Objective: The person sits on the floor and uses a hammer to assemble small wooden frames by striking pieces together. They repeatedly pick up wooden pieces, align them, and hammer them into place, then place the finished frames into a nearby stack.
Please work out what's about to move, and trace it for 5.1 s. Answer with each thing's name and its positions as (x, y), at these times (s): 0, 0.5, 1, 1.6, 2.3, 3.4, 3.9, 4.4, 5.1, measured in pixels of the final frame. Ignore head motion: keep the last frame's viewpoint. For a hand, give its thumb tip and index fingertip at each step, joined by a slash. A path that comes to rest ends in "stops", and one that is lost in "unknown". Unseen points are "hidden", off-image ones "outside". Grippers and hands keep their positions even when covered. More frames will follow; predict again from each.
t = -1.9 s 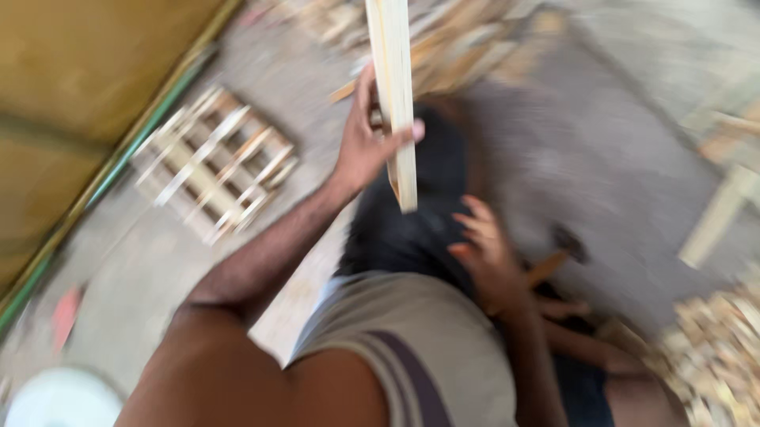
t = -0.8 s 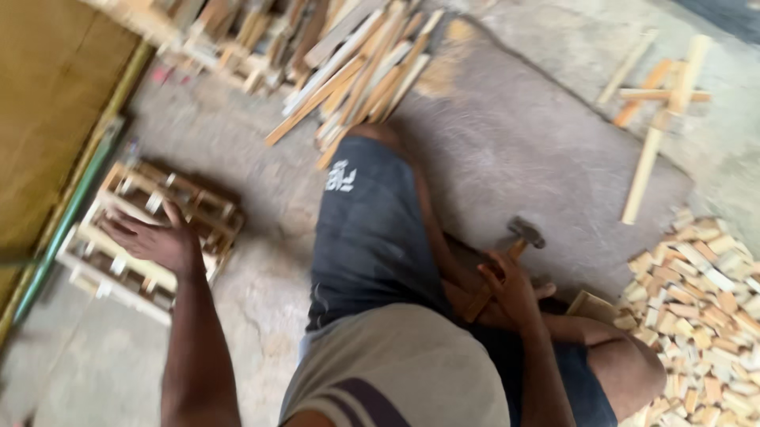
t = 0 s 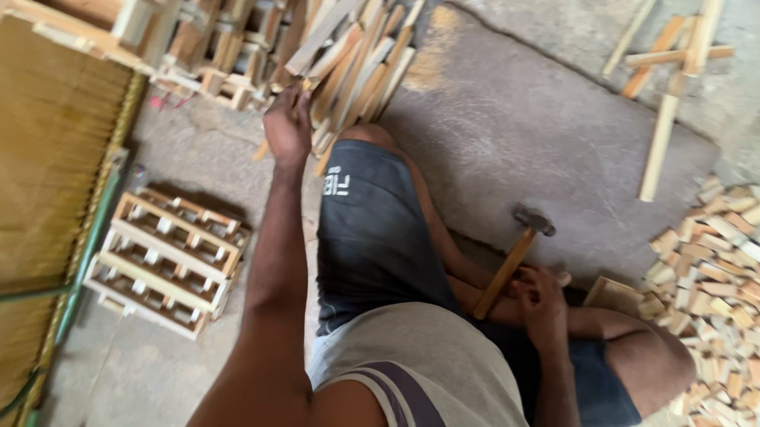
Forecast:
golden brown wooden slat: (315, 101) (306, 133) (484, 178) (497, 212) (485, 182) (469, 141) (467, 166) (474, 149) (468, 159)
small wooden block: hidden hidden hidden hidden hidden (505, 191) (529, 200) (519, 186) (511, 192)
left hand: (300, 93)/(294, 84) (282, 107)/(297, 84) (468, 115)/(483, 93) (482, 138)/(502, 144) (470, 111)/(486, 124) (430, 89)/(454, 74) (440, 96)/(455, 75) (528, 194)/(540, 171) (516, 199)/(526, 183)
right hand: (516, 282)/(523, 267) (390, 243)/(411, 191) (498, 239)/(469, 244) (564, 275)/(547, 252) (748, 282)/(752, 285) (498, 202)/(500, 192) (521, 204)/(530, 190) (517, 204)/(529, 189) (548, 232)/(579, 232)

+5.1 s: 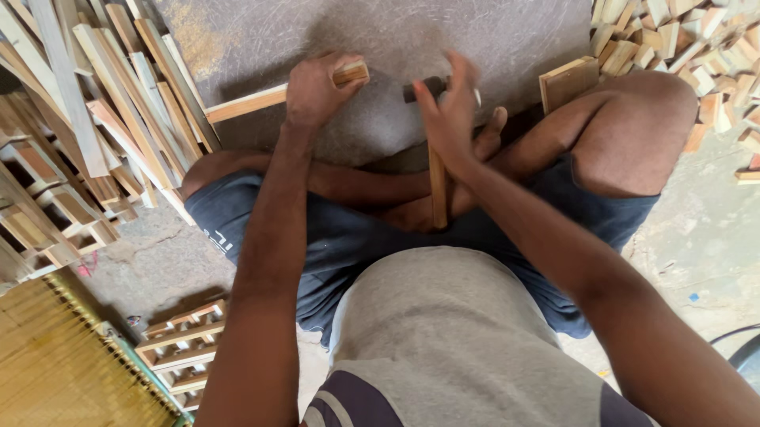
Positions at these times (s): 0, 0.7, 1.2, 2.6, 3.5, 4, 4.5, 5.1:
hammer with wooden handle: (436, 154) (440, 95) (447, 167) (447, 167) (444, 137) (446, 79) (446, 162) (450, 166)
golden brown wooden slat: (283, 94) (287, 89) (319, 108) (290, 99) (291, 102) (299, 89) (351, 64) (361, 70)
small wooden block: (354, 81) (366, 76) (252, 82) hidden hidden hidden (428, 51) (424, 53)
small wooden block: hidden hidden hidden (372, 80) (374, 83) (372, 74) (242, 89) (233, 111)
left hand: (365, 82)/(358, 57) (363, 75)/(353, 52) (251, 85)/(240, 91) (374, 89)/(369, 59) (378, 88)/(371, 67) (382, 77)/(373, 51) (265, 97)/(250, 85) (68, 138)/(67, 128)
right hand: (418, 87)/(448, 56) (445, 140)/(455, 124) outside (378, 85)/(377, 65) (438, 149)/(450, 138) (447, 113)/(459, 99) (420, 164)/(438, 157) (391, 162)/(391, 132)

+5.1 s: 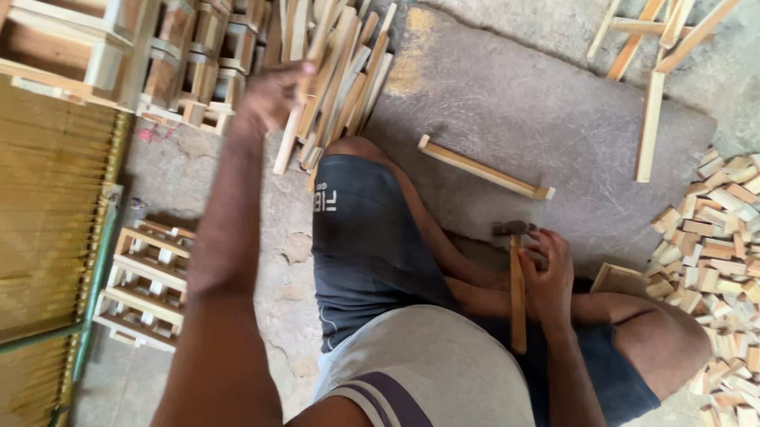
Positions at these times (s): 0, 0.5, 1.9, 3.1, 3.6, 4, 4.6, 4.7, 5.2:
hammer with wooden handle: (517, 282) (517, 282) (566, 259) (567, 247) (563, 243) (617, 238) (633, 295) (589, 223) (644, 251)
golden brown wooden slat: (484, 171) (484, 171) (455, 166) (464, 166) hidden hidden hidden hidden (492, 178)
small wooden block: (545, 193) (545, 193) hidden hidden hidden hidden hidden hidden (563, 189)
small wooden block: (424, 142) hidden hidden hidden hidden hidden hidden hidden (459, 142)
pale wooden slat: (311, 65) (548, 162) (504, 171) (502, 169) (510, 167) (508, 166) (508, 165) (502, 166) (517, 153)
left hand: (316, 80)/(313, 73) (550, 186)/(532, 122) (551, 198)/(552, 181) (528, 203)/(544, 173) (547, 193)/(554, 178) (548, 192)/(548, 177) (544, 194)/(563, 158) (540, 193)/(560, 156) (535, 210)/(546, 160)
right hand: (520, 251)/(533, 232) (564, 239)/(572, 228) (573, 272)/(595, 258) (562, 251)/(565, 262) (568, 246)/(561, 248) (610, 259)/(621, 250) (614, 260)/(626, 248) (598, 244)/(610, 234) (618, 254)/(617, 260)

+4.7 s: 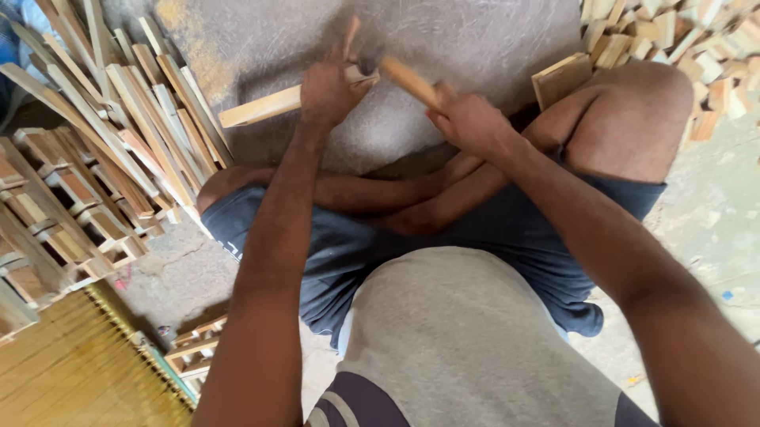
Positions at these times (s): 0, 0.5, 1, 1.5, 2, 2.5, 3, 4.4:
hammer with wooden handle: (416, 85) (501, 60) (475, 73) (483, 122) (449, 131) (449, 138) (458, 151) (458, 151)
golden brown wooden slat: hidden (327, 99) (332, 104) (327, 110) (98, 275) (177, 420) (177, 403) (177, 403)
small wooden block: hidden (399, 53) (408, 57) (402, 59) (297, 190) (219, 287) (158, 361) (158, 361)
small wooden block: hidden (257, 103) (263, 106) (260, 111) (243, 251) (231, 356) outside outside
pale wooden slat: (297, 97) (320, 61) (325, 66) (319, 71) (121, 250) (173, 411) (199, 393) (199, 393)
whitish wooden slat: hidden hidden hidden hidden hidden hidden (126, 181) (311, 137)
left hand: (373, 81)/(354, 28) (388, 97)/(353, 40) (385, 99)/(346, 47) (349, 103)/(331, 43) (169, 294)/(81, 301) (176, 383)/(160, 388) (186, 178)/(171, 180) (249, 109)/(277, 94)
right hand: (430, 105)/(436, 84) (477, 87)/(483, 91) (445, 96)/(460, 79) (467, 135)/(487, 134) (433, 138)/(455, 129) (432, 143)/(458, 130) (556, 122)/(584, 98) outside

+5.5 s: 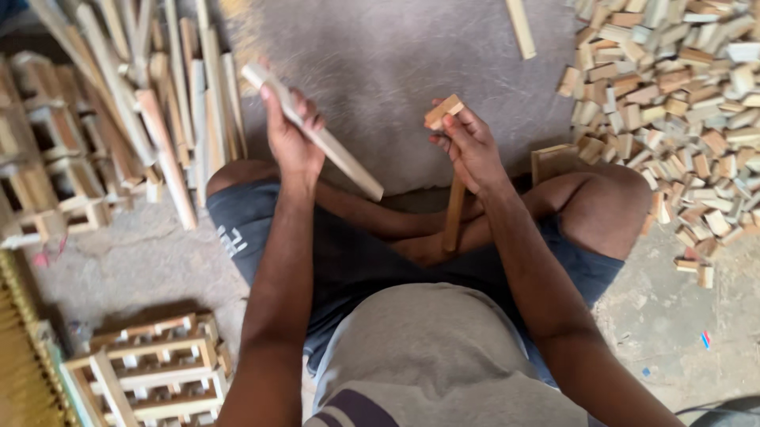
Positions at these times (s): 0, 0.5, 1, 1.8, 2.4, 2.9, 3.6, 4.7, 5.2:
hammer with wooden handle: (456, 202) (456, 202) (456, 202) (458, 180) (455, 167) (449, 216) (449, 216) (449, 216) (472, 170)
whitish wooden slat: (313, 130) (298, 118) (313, 132) (316, 138) (303, 130) (340, 142) (355, 120) (327, 134) (326, 130)
small wooden block: (443, 111) (405, 130) (380, 130) (378, 134) (374, 121) (279, 119) (285, 113) hidden hidden
small wooden block: hidden hidden hidden hidden hidden (651, 107) (496, 111) (386, 137) (391, 134)
left hand: (259, 92)/(277, 75) (275, 75)/(261, 44) (387, 137)/(386, 113) (385, 137)/(383, 116) (377, 124)/(363, 101) (277, 129)/(268, 133) (391, 119)/(392, 108) (393, 141)/(388, 121) (397, 140)/(395, 92)
right hand: (449, 113)/(434, 102) (400, 134)/(402, 114) (391, 137)/(389, 118) (448, 204)/(455, 206) (451, 197)/(463, 190) (643, 104)/(661, 96) (495, 128)/(496, 94) (394, 144)/(394, 121) (470, 199)/(482, 175)

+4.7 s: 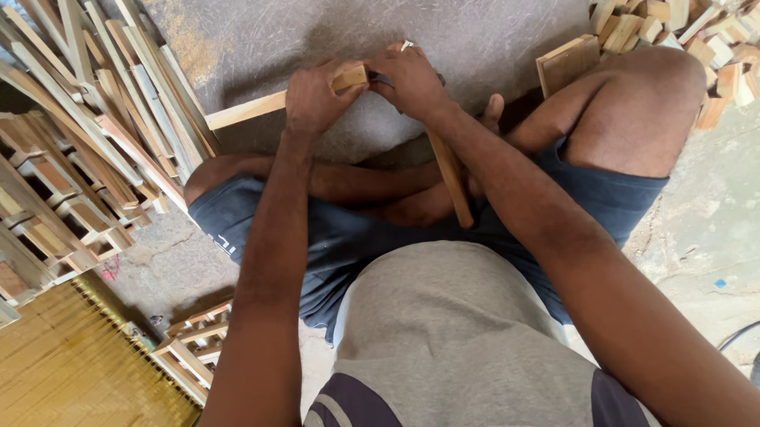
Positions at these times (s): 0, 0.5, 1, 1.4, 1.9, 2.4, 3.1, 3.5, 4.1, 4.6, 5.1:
hammer with wooden handle: (444, 160) (434, 112) (445, 82) (445, 139) (427, 150) (373, 141) (435, 144) (437, 141) (445, 100) (426, 90) (467, 83)
whitish wooden slat: (285, 100) (285, 94) (277, 92) (311, 81) (305, 84) (305, 84) (305, 84) (300, 97) (296, 94) (291, 96) (276, 66)
small wooden block: (359, 84) (363, 79) (361, 75) (242, 98) (240, 97) (240, 97) (240, 97) hidden hidden hidden hidden
two-tone wooden slat: hidden hidden hidden hidden (104, 67) (233, 65) (290, 69) (298, 85) (295, 87) (290, 89) (286, 60)
left hand: (365, 88)/(355, 65) (370, 84)/(352, 28) (365, 85)/(356, 52) (248, 109)/(227, 84) (124, 74)/(120, 74) (221, 82)/(223, 51) (383, 46)/(370, 10) (383, 71)/(371, 46) (379, 71)/(369, 47) (377, 71)/(367, 37) (263, 10)/outside
right hand: (369, 91)/(362, 63) (435, 148)/(445, 117) (438, 119)/(442, 111) (423, 149)/(440, 153) (415, 152)/(429, 137) (337, 148)/(348, 141) (426, 158)/(432, 131) (425, 159)/(433, 127) (448, 136)/(463, 98) (437, 130)/(444, 99) (457, 122)/(466, 116)

